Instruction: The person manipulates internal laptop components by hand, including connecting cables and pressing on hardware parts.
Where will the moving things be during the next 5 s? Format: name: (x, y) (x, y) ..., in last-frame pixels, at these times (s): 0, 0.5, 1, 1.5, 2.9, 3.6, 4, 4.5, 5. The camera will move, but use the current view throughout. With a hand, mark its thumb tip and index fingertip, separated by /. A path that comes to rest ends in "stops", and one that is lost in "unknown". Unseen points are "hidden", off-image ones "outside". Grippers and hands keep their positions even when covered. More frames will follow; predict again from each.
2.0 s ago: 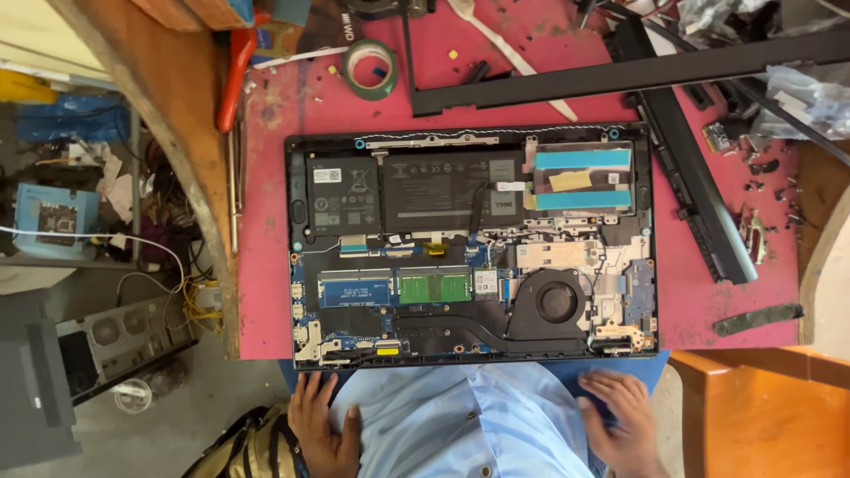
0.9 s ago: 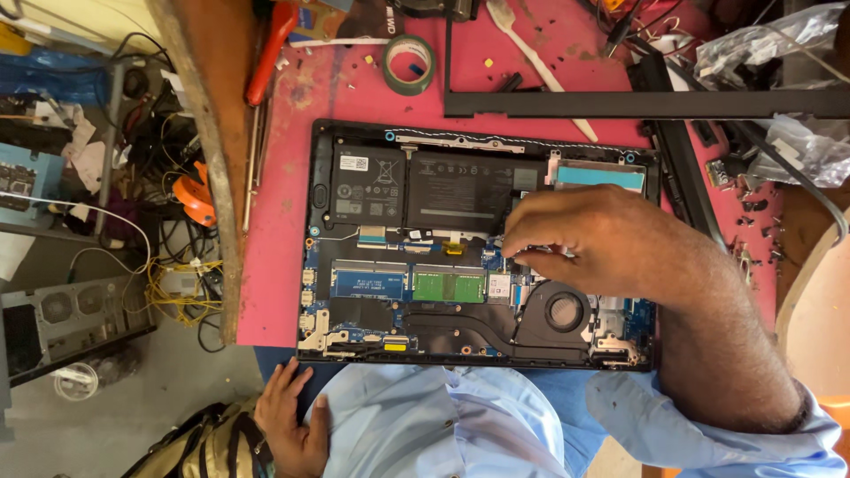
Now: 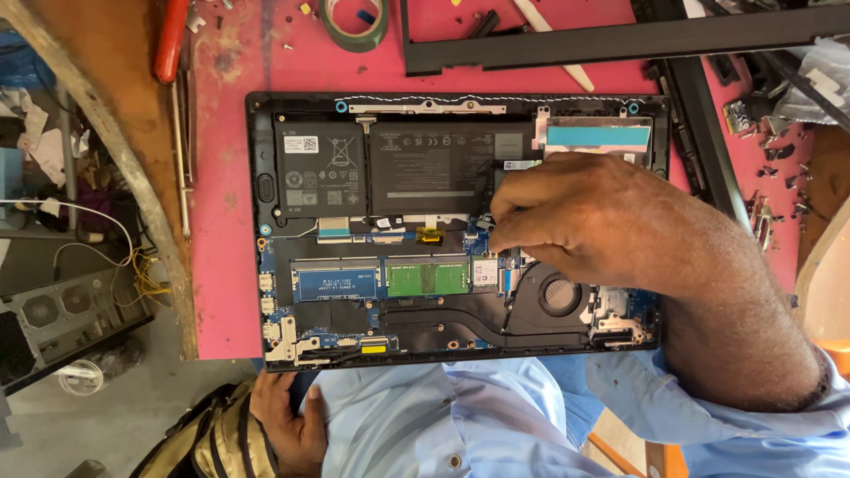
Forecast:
left hand: (314, 388)/(295, 363) (315, 389)/(295, 364) (482, 393)/(475, 377) (527, 307)/(505, 273) (537, 311)/(502, 272) (536, 311)/(499, 266) stops
right hand: (536, 256)/(500, 248) (537, 257)/(502, 245) (546, 253)/(505, 239) (551, 253)/(522, 243) (548, 254)/(560, 247) stops

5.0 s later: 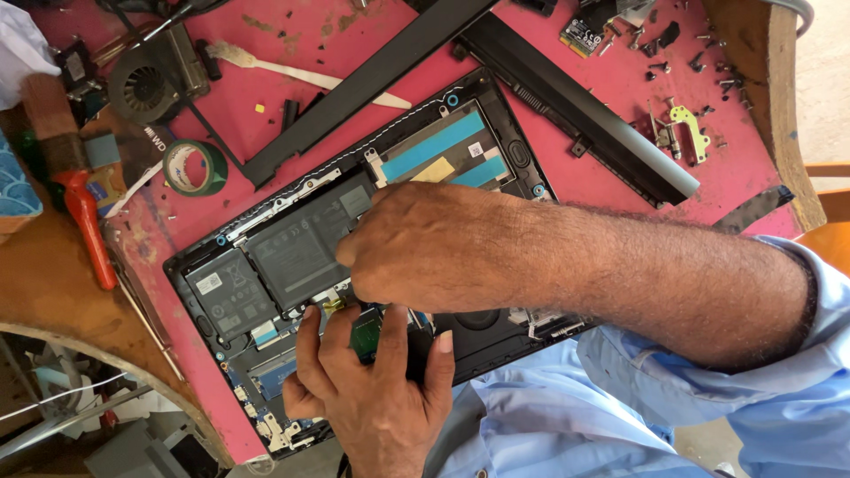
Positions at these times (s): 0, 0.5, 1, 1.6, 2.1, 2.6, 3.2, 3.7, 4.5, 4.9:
left hand: (444, 334)/(394, 303) (442, 338)/(395, 313) (441, 337)/(396, 310) (438, 338)/(391, 304) (438, 338)/(396, 310) (433, 337)/(394, 310) (450, 445)/(434, 459) outside outside outside
right hand: (403, 285)/(414, 276) (404, 283)/(410, 278) (404, 282)/(414, 276) (400, 292)/(404, 286) (354, 270)/(332, 252) (363, 290)/(360, 278) (365, 302)/(352, 294) (350, 320)/(336, 304) (361, 319)/(345, 301) (358, 312)/(344, 299)

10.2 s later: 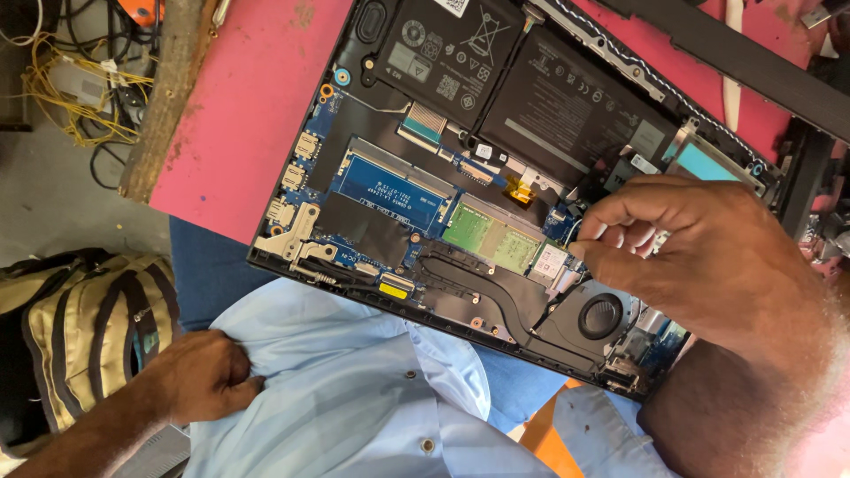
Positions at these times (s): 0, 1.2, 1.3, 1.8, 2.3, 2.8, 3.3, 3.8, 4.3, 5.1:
thin white antenna cable: (574, 232) (572, 229) (571, 228) (577, 230) (571, 225) (572, 212) (558, 213) (549, 212) (554, 212) (564, 211)
left hand: (253, 387)/(218, 389) (257, 388)/(220, 390) (258, 387)/(221, 391) (255, 391)/(224, 391) (259, 391)/(242, 384) (264, 381)/(237, 379) (262, 383)/(235, 381) (253, 386)/(229, 382) (257, 385)/(231, 379) (250, 383)/(233, 375)
right hand: (587, 258)/(585, 241) (583, 254)/(587, 237) (581, 254)/(584, 236) (590, 253)/(588, 243) (585, 257)/(581, 233) (559, 264)/(567, 236) (566, 259)/(563, 237) (574, 248)/(560, 239) (587, 243)/(589, 240) (585, 213)/(640, 199)

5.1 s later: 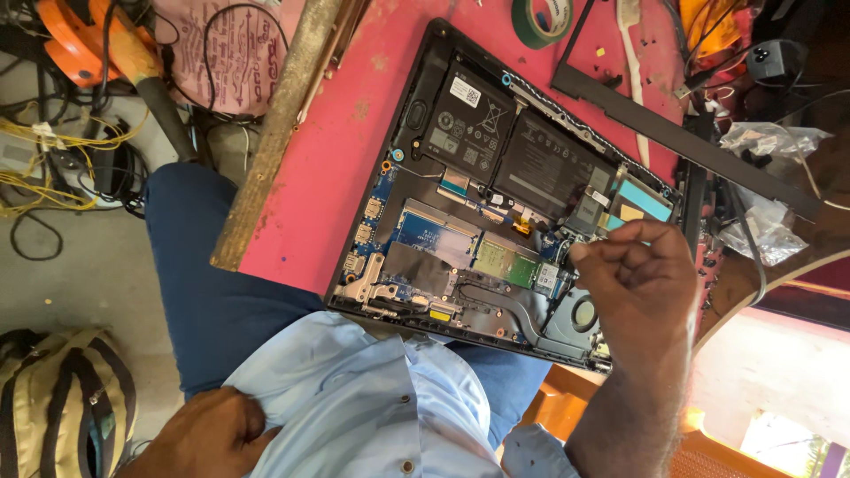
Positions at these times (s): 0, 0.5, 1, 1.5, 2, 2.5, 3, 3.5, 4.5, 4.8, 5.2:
thin white antenna cable: (562, 248) (556, 245) (559, 249) (559, 246) (557, 246) (556, 249) (560, 256) (572, 275) (594, 241) (593, 241) (598, 257)
left hand: (270, 439)/(247, 435) (264, 443)/(243, 442) (265, 440)/(244, 442) (273, 438)/(242, 445) (265, 440)/(236, 447) (264, 441)/(233, 450) (293, 438)/(264, 443) (580, 295)/(569, 279) (590, 246)/(571, 247) (583, 247)/(566, 254) (592, 238)/(570, 236)
right hand: (579, 249)/(613, 237) (567, 261)/(575, 237) (580, 277)/(572, 251) (575, 270)/(573, 248) (586, 267)/(575, 241) (575, 275)/(574, 246) (578, 265)/(582, 251) (574, 272)/(581, 262) (610, 258)/(611, 244) stops

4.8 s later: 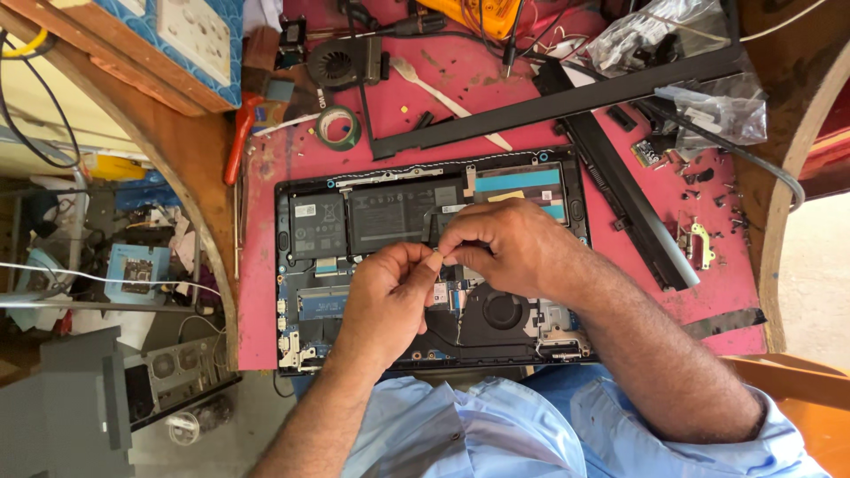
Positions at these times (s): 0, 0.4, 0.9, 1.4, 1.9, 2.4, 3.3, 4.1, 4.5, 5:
thin white antenna cable: (438, 254) (437, 266) (416, 273) stops
left hand: (438, 261)/(442, 271) (412, 258)/(413, 262) (370, 296)/(356, 292) (363, 297)/(349, 292) (363, 297)/(348, 295) (378, 309)/(364, 292) (412, 343)/(407, 322) (419, 335)/(409, 305) (429, 342)/(415, 298) (431, 336)/(417, 292)
right hand: (456, 261)/(449, 251) (451, 265)/(444, 254) (443, 273)/(426, 267) (435, 278)/(423, 271) (433, 282)/(422, 272) (434, 280)/(419, 271) (439, 278)/(422, 270) (436, 281)/(418, 272) (436, 283)/(418, 273) (429, 282)/(416, 273)

